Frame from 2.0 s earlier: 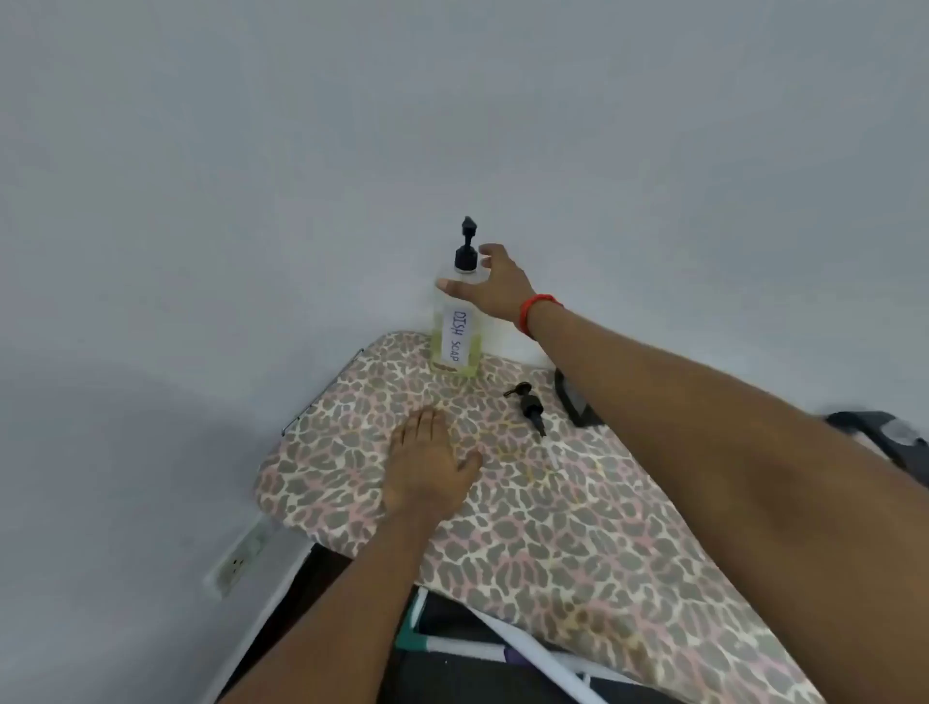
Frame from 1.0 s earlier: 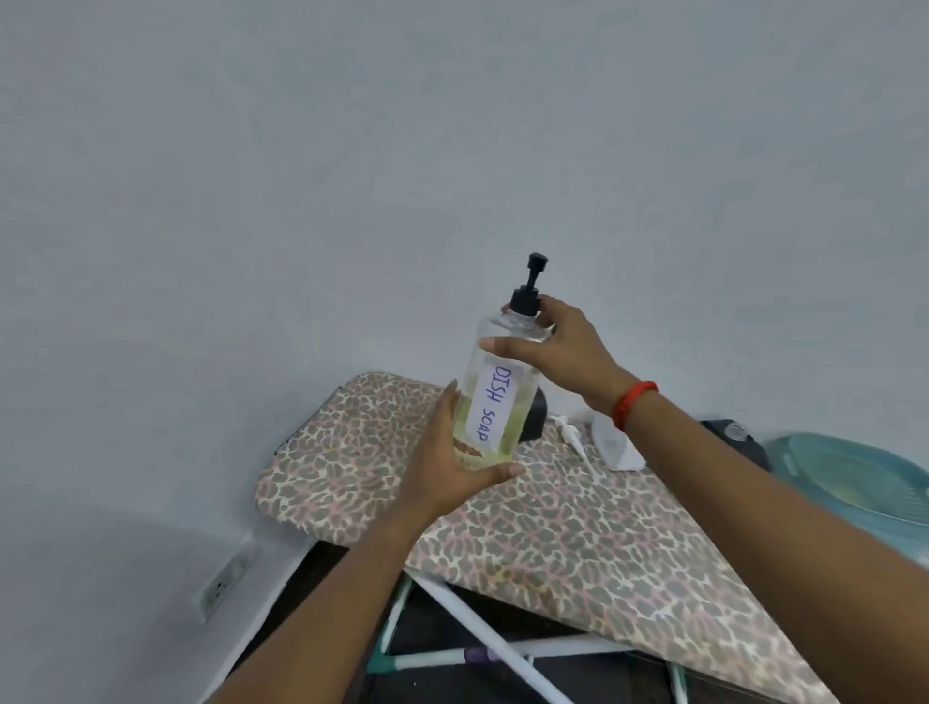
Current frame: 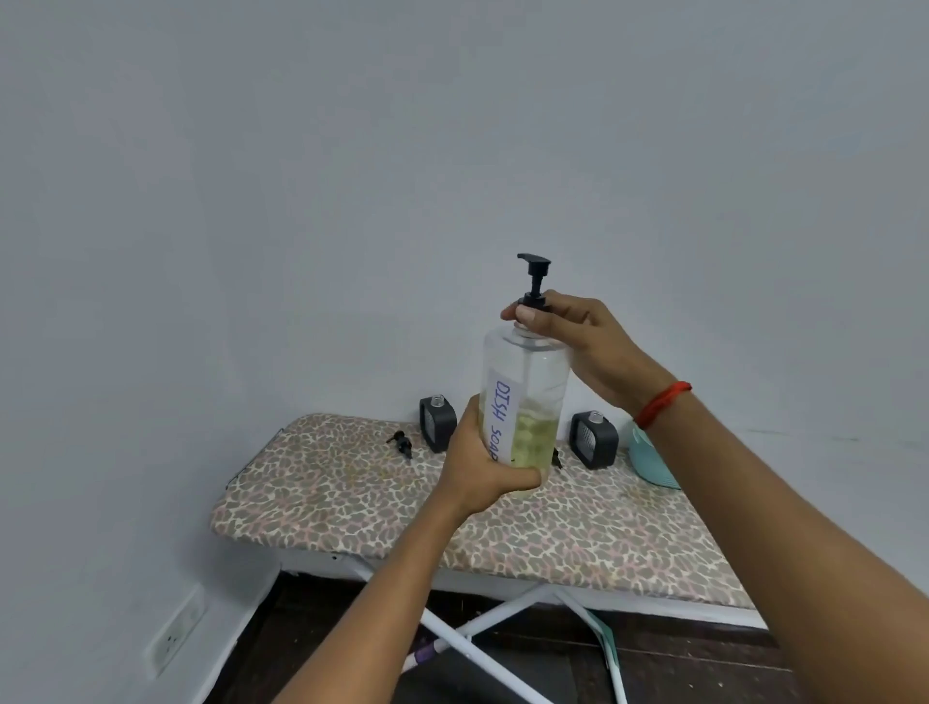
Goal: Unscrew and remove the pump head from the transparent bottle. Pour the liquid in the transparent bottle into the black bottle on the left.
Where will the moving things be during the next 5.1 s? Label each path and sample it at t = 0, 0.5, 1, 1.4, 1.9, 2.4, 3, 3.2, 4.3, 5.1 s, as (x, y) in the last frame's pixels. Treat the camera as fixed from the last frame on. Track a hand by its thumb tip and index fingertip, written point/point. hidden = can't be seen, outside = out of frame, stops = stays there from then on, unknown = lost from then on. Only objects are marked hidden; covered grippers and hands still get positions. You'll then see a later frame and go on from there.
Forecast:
transparent dish soap bottle: (523, 404) (516, 396) (511, 401) (513, 409) (510, 411) (496, 448) (490, 452) (493, 459) (560, 475) (575, 491)
black pump head with long tube: (534, 296) (535, 308) (526, 313) (529, 324) (524, 325) (527, 322) (542, 293) (554, 298) (639, 445) (644, 498)
left hand: (539, 476)/(507, 410) (541, 467)/(489, 402) (539, 469)/(487, 412) (540, 476)/(489, 417) (538, 477)/(487, 418) (520, 515)/(471, 454) (514, 519)/(469, 461) (514, 526)/(469, 467) (589, 524)/(555, 483) (598, 539)/(566, 496)
right hand: (520, 312)/(507, 316) (534, 310)/(530, 281) (529, 320)/(551, 274) (529, 324)/(544, 282) (518, 333)/(531, 300) (510, 326)/(526, 320) (527, 295)/(540, 297) (537, 297)/(547, 299) (623, 454)/(628, 444) (637, 457)/(637, 463)

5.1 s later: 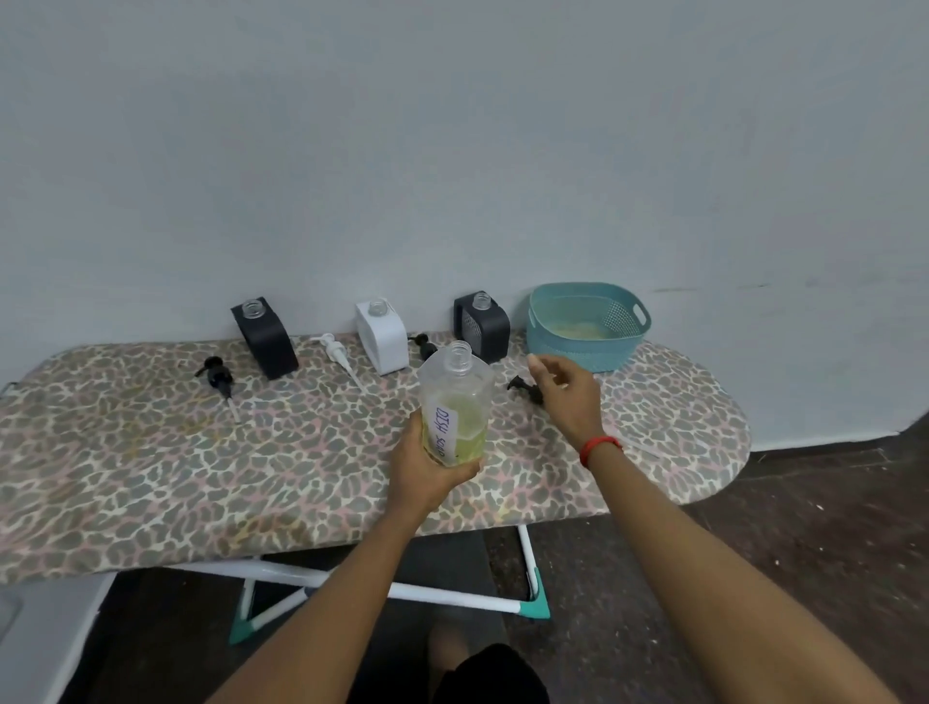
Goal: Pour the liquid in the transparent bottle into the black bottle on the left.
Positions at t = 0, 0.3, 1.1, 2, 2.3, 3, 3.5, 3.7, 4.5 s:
transparent dish soap bottle: (456, 406) (456, 411) (400, 403) (399, 398) (399, 401) (395, 400) (393, 385) (394, 384) (397, 378)
black square dispenser bottle: (266, 338) (266, 338) (266, 338) (277, 330) (300, 396) (309, 429) stops
left hand: (482, 468)/(442, 417) (406, 482)/(383, 430) (298, 446)/(270, 403) (300, 360)/(253, 302) (330, 437)/(268, 353) (330, 473)/(273, 404) (329, 476)/(275, 407) (329, 475)/(275, 406) (330, 472)/(273, 400)
right hand: (529, 358)/(530, 361) (444, 401)/(457, 349) (372, 385)/(397, 344) (372, 378)/(407, 336) (369, 380)/(409, 337) (366, 385)/(396, 339) (371, 409)/(362, 350) (372, 412)/(358, 353) (371, 416)/(344, 361)

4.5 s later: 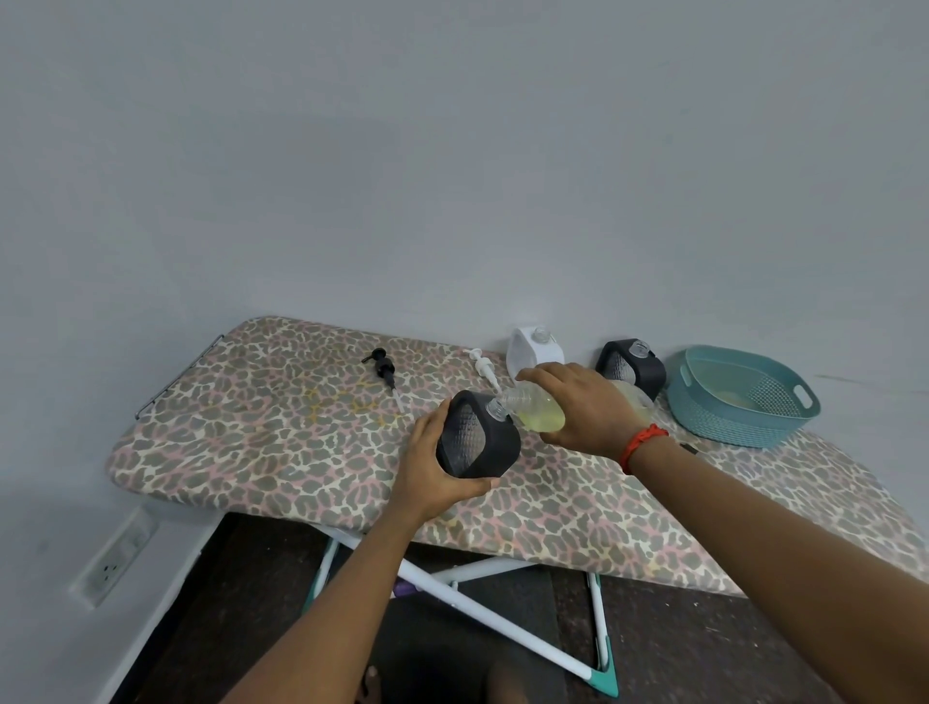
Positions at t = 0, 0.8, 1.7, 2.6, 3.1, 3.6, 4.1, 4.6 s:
transparent dish soap bottle: (572, 406) (576, 398) (578, 392) (578, 389) (578, 387) (578, 386) (576, 392) (565, 410)

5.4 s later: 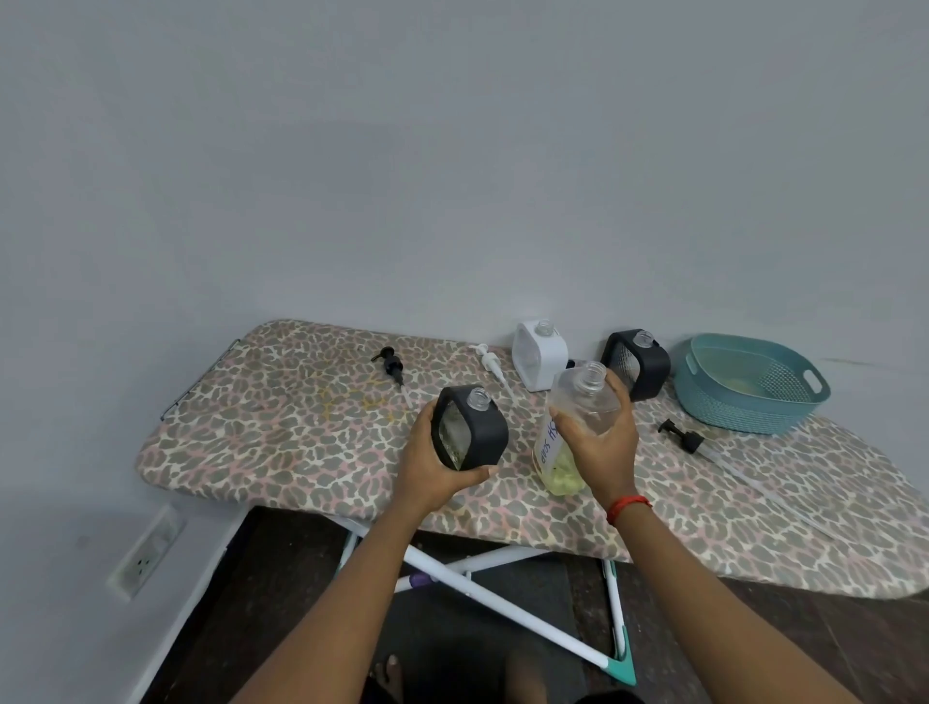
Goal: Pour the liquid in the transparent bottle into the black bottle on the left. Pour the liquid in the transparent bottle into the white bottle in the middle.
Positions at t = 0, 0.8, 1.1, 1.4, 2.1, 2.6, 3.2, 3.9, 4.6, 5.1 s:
transparent dish soap bottle: (575, 430) (577, 430) (580, 427) (581, 424) (619, 427) (625, 431) (626, 430) (603, 425) (595, 407) (596, 393)
black square dispenser bottle: (469, 428) (458, 407) (452, 353) (452, 333) stops
white square dispenser bottle: (539, 354) (539, 354) (539, 354) (539, 354) (539, 354) (541, 353) (531, 368) (490, 427) (496, 430) (498, 430)
left hand: (490, 472)/(447, 403) (486, 439)/(458, 417) (468, 382)/(442, 361) (467, 362)/(441, 342) (530, 403)/(483, 369) (560, 389)/(511, 327) (557, 404)/(507, 339) (509, 471)/(468, 403) (514, 474)/(479, 403) (514, 473)/(478, 403)
right hand: (553, 409)/(596, 370) (552, 410)/(600, 369) (556, 410)/(604, 368) (555, 411)/(601, 369) (595, 402)/(644, 365) (599, 410)/(645, 377) (602, 408)/(658, 372) (568, 410)/(607, 360) (560, 437)/(549, 371) (569, 442)/(548, 375)

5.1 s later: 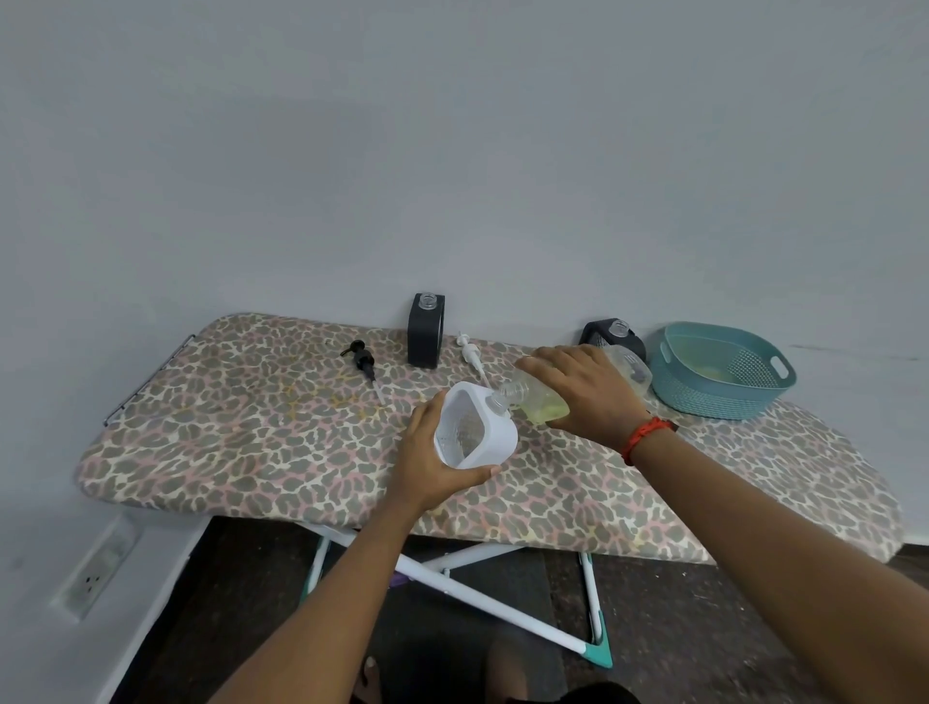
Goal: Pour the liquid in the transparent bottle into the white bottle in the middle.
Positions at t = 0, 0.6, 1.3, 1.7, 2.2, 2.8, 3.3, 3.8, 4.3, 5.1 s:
transparent dish soap bottle: (575, 385) (579, 371) (580, 370) (581, 370) (580, 369) (579, 369) (569, 399) (601, 420) (612, 431) (631, 433)
left hand: (493, 469)/(455, 397) (494, 469)/(452, 394) (493, 469)/(452, 395) (495, 469)/(451, 394) (494, 469)/(450, 395) (494, 468)/(447, 394) (496, 467)/(449, 397) (499, 464)/(442, 397) (494, 467)/(450, 396) (503, 465)/(480, 433)
right hand: (549, 435)/(527, 367) (557, 427)/(528, 366) (562, 427)/(528, 366) (560, 420)/(528, 364) (562, 414)/(527, 362) (562, 402)/(525, 358) (527, 425)/(524, 360) (581, 395)/(620, 354) (592, 414)/(639, 375) (604, 414)/(657, 374)

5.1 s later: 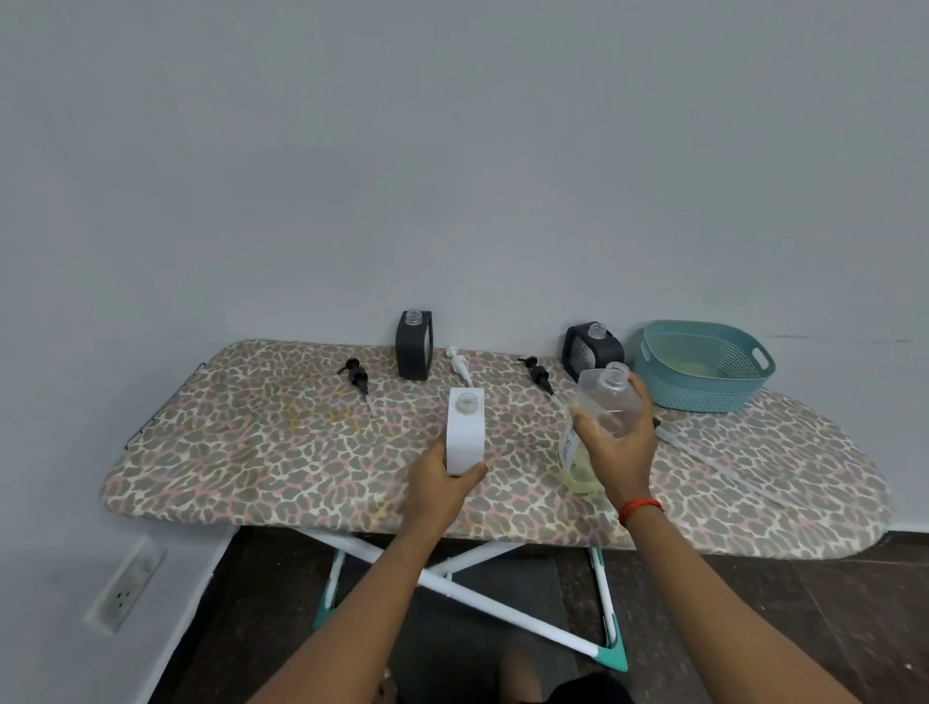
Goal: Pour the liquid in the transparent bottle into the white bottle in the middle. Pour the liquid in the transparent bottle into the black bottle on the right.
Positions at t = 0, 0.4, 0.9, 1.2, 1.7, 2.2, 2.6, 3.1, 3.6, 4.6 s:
transparent dish soap bottle: (598, 428) (597, 426) (600, 423) (601, 421) (655, 421) (665, 435) (664, 437) (662, 434) (637, 428) (599, 409)
white square dispenser bottle: (466, 430) (498, 396) (499, 354) stops
black square dispenser bottle: (592, 351) (592, 351) (592, 351) (592, 351) (592, 351) (592, 351) (597, 353) (594, 362) (495, 436) (502, 439)
left hand: (485, 466)/(463, 437) (522, 430)/(495, 402) (519, 381)/(491, 374) (522, 374)/(491, 364) (561, 392)/(531, 357) (614, 381)/(554, 330) (623, 381)/(578, 334) (618, 390)/(575, 331) (523, 463)/(480, 395) (520, 479)/(476, 408)
right hand: (571, 411)/(619, 371) (572, 412)/(623, 370) (575, 410)/(627, 370) (578, 407)/(629, 369) (632, 396)/(691, 367) (643, 417)/(692, 390) (638, 420)/(693, 396) (635, 416)/(693, 389) (599, 419)/(656, 373) (575, 447)/(558, 376)

